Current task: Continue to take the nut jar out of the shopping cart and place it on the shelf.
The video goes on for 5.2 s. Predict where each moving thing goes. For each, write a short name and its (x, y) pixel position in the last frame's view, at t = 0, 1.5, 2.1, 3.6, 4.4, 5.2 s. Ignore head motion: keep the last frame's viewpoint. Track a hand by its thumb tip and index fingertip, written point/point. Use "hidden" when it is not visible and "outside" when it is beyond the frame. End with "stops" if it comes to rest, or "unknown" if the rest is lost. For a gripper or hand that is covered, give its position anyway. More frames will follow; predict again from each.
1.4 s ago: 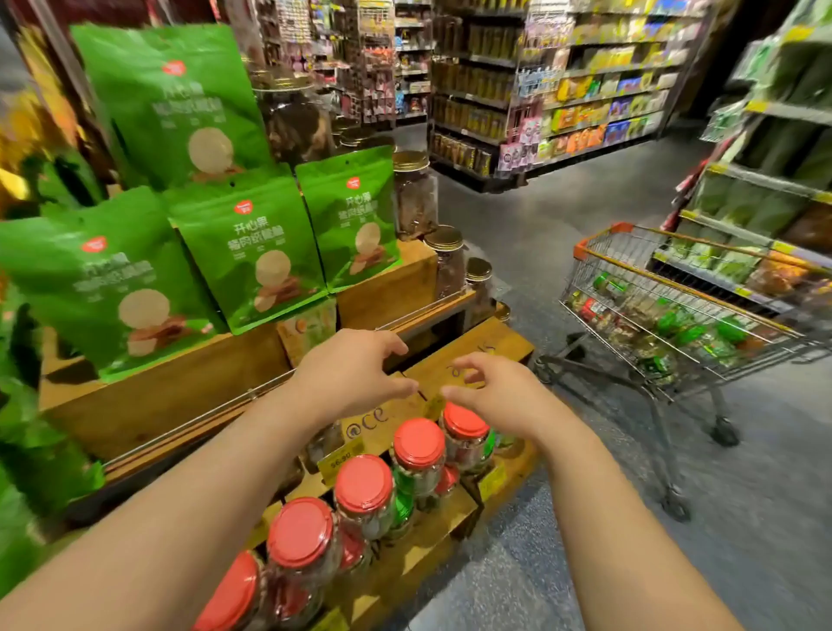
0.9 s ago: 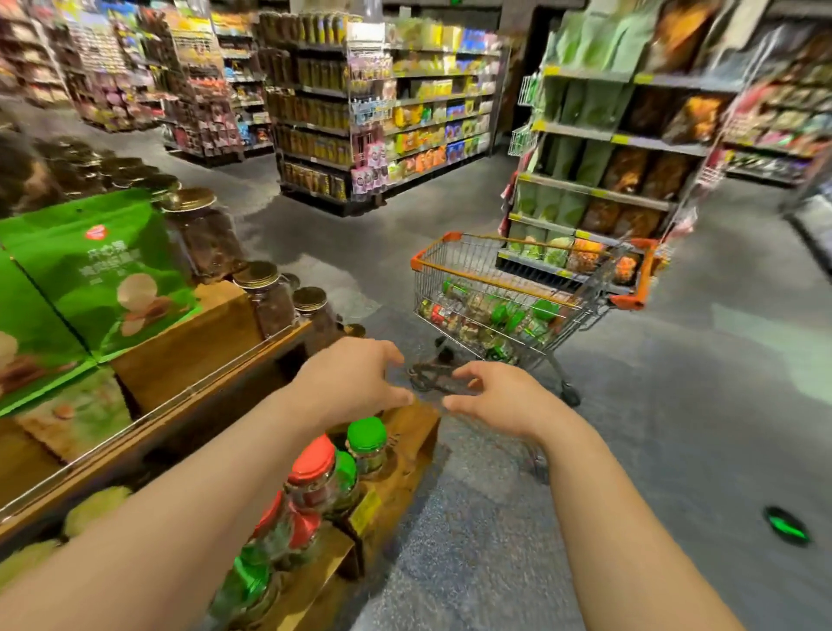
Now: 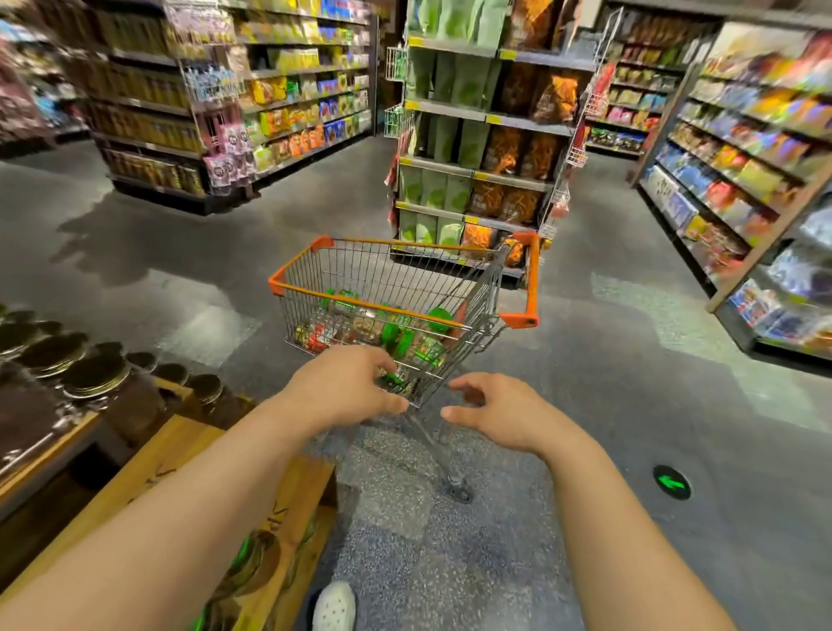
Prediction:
gold-lidded nut mix jar with blue label: hidden (411, 333) (411, 333) (415, 310) (380, 238) (363, 192)
left hand: (411, 403)/(398, 365) (413, 269)/(403, 267) (411, 312)/(391, 322) (420, 293)/(411, 317) (384, 213)/(370, 236) (375, 156)/(357, 182)
right hand: (440, 411)/(447, 384) (440, 271)/(444, 277) (424, 314)/(429, 328) (415, 305)/(421, 318) (386, 215)/(393, 236) (381, 152)/(372, 179)

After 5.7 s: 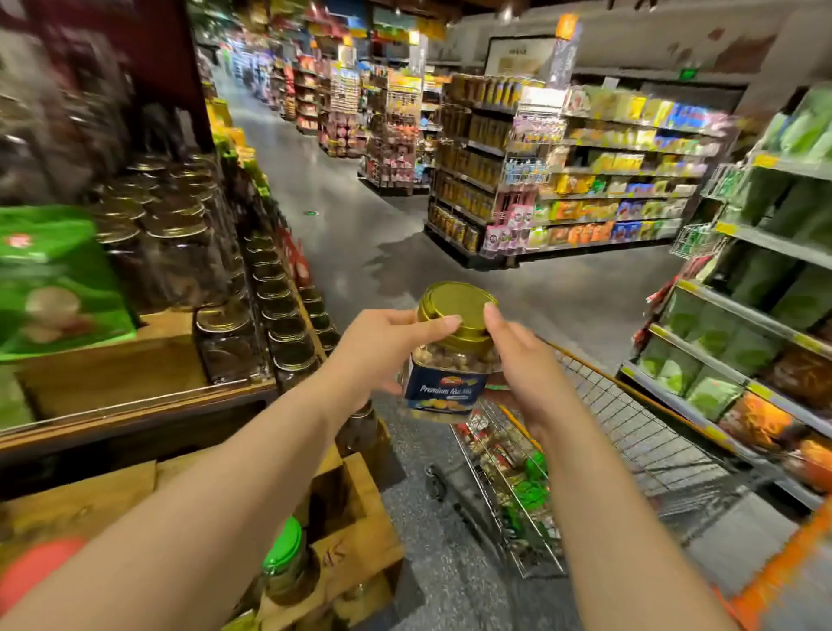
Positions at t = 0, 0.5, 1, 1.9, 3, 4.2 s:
gold-lidded nut mix jar with blue label: (449, 351) (219, 409) outside outside (15, 484) (22, 490)
left hand: (458, 318)/(445, 329) (211, 370)/(210, 385) outside outside outside/(5, 475) (10, 490)/(0, 491)
right hand: (486, 304)/(469, 328) (252, 335)/(253, 364) outside outside (29, 475)/(39, 469) (25, 478)/(52, 471)

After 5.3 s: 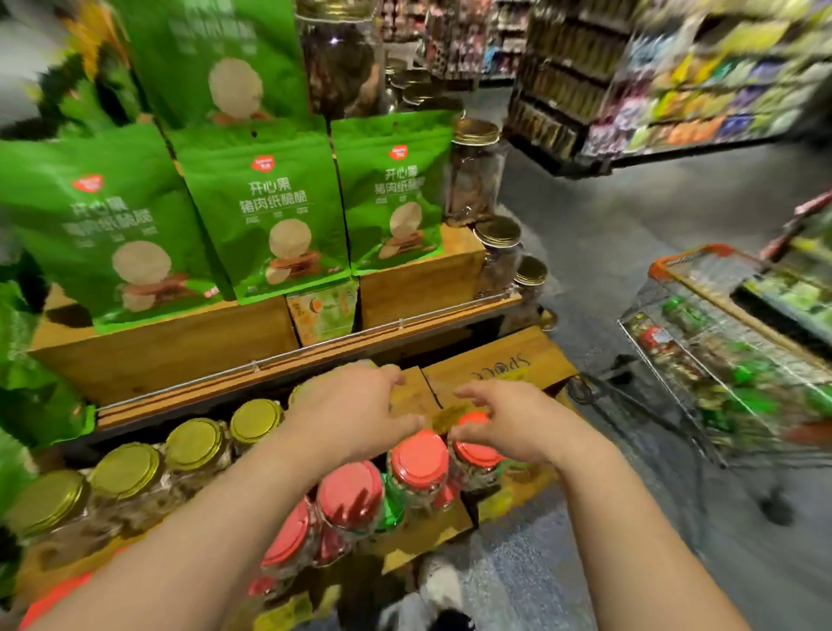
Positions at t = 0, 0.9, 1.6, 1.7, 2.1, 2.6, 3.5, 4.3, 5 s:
left hand: (432, 414)/(406, 372) outside outside outside outside outside (798, 318)/(781, 308) (759, 360)/(734, 346) (771, 351)/(757, 340)
right hand: (448, 431)/(449, 384) outside outside outside outside outside (821, 351)/(824, 352) (766, 369)/(767, 367) (773, 361)/(776, 358)

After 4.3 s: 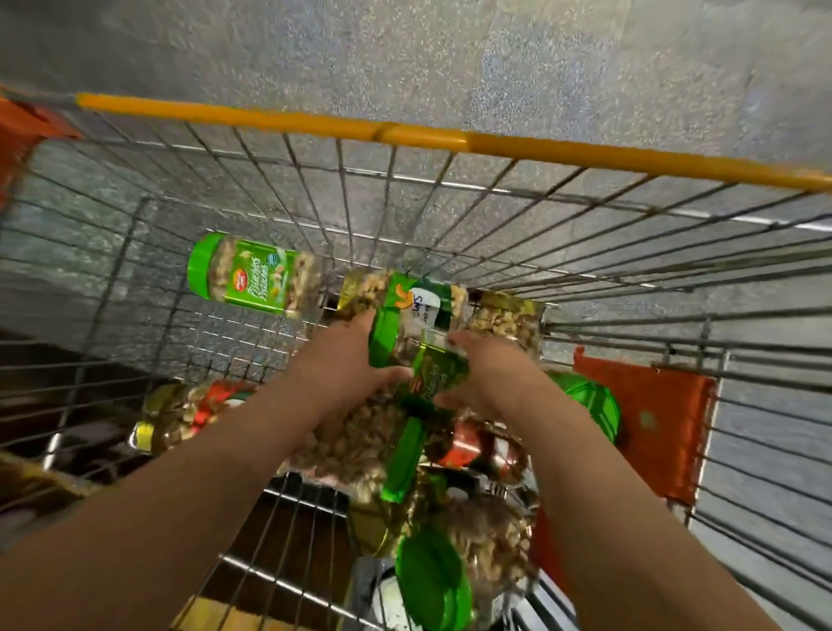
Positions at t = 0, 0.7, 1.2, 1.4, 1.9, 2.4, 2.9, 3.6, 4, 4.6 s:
green-lidded pistachio jar with green label: (419, 354) (422, 349) (391, 348) (257, 513) hidden hidden hidden hidden hidden hidden
left hand: (414, 374)/(371, 313) (418, 360)/(390, 291) (382, 378)/(316, 265) outside unknown
right hand: (437, 400)/(447, 330) (433, 392)/(448, 313) (422, 450)/(447, 336) outside/(383, 390) unknown

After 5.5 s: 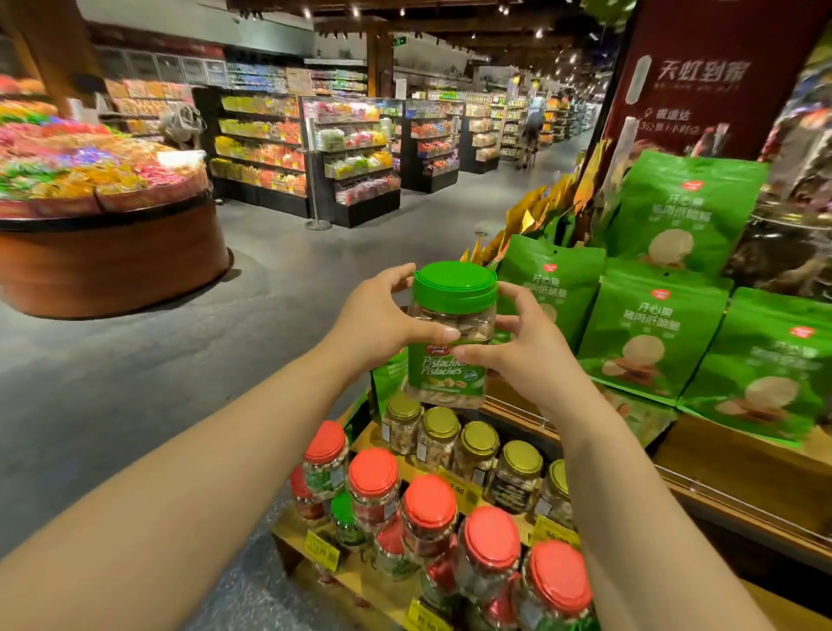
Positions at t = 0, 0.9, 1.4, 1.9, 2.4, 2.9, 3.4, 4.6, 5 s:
green-lidded pistachio jar with green label: (450, 334) (414, 325) (423, 359) (427, 372) (424, 375) (424, 366) (424, 366) hidden hidden
left hand: (467, 338)/(416, 263) (414, 332)/(413, 301) (419, 366)/(420, 342) (419, 385)/(421, 358) (415, 390)/(416, 362) (414, 386)/(429, 343) (503, 433)/(533, 394) unknown
right hand: (448, 356)/(489, 280) (408, 342)/(449, 312) (419, 377)/(455, 354) (424, 395)/(453, 371) (420, 400)/(451, 375) (422, 407)/(460, 384) (526, 473)/(564, 452) unknown

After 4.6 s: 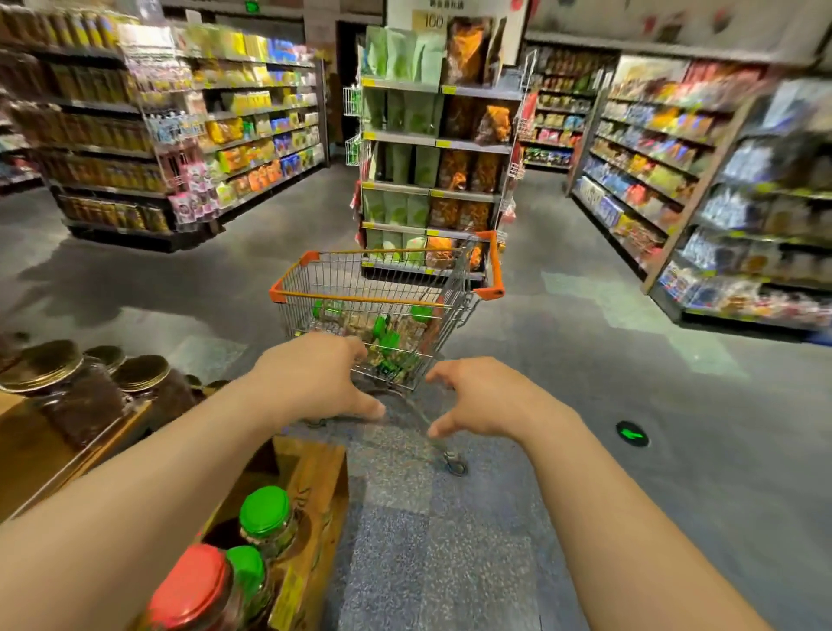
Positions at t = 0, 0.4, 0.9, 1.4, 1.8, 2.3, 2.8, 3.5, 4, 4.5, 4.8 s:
clear green-lidded nut jar: hidden hidden hidden (368, 327) (368, 327) (368, 327) (368, 327) (367, 334) (373, 297) (391, 243) (397, 220)
left hand: (390, 411)/(369, 349) (371, 308)/(361, 272) (392, 270)/(379, 255) (421, 233)/(406, 227) (403, 245)/(395, 234) (375, 283)/(376, 274) (363, 314)/(375, 304) (364, 325)/(372, 312) (373, 290)/(372, 279) (393, 236)/(383, 228) (403, 209)/(387, 206)
right hand: (428, 435)/(424, 373) (401, 323)/(404, 287) (418, 276)/(425, 259) (447, 237)/(445, 224) (429, 252)/(428, 240) (394, 292)/(395, 285) (383, 325)/(387, 318) (380, 332)/(384, 317) (386, 297)/(393, 278) (402, 238)/(407, 218) (412, 216)/(414, 196)

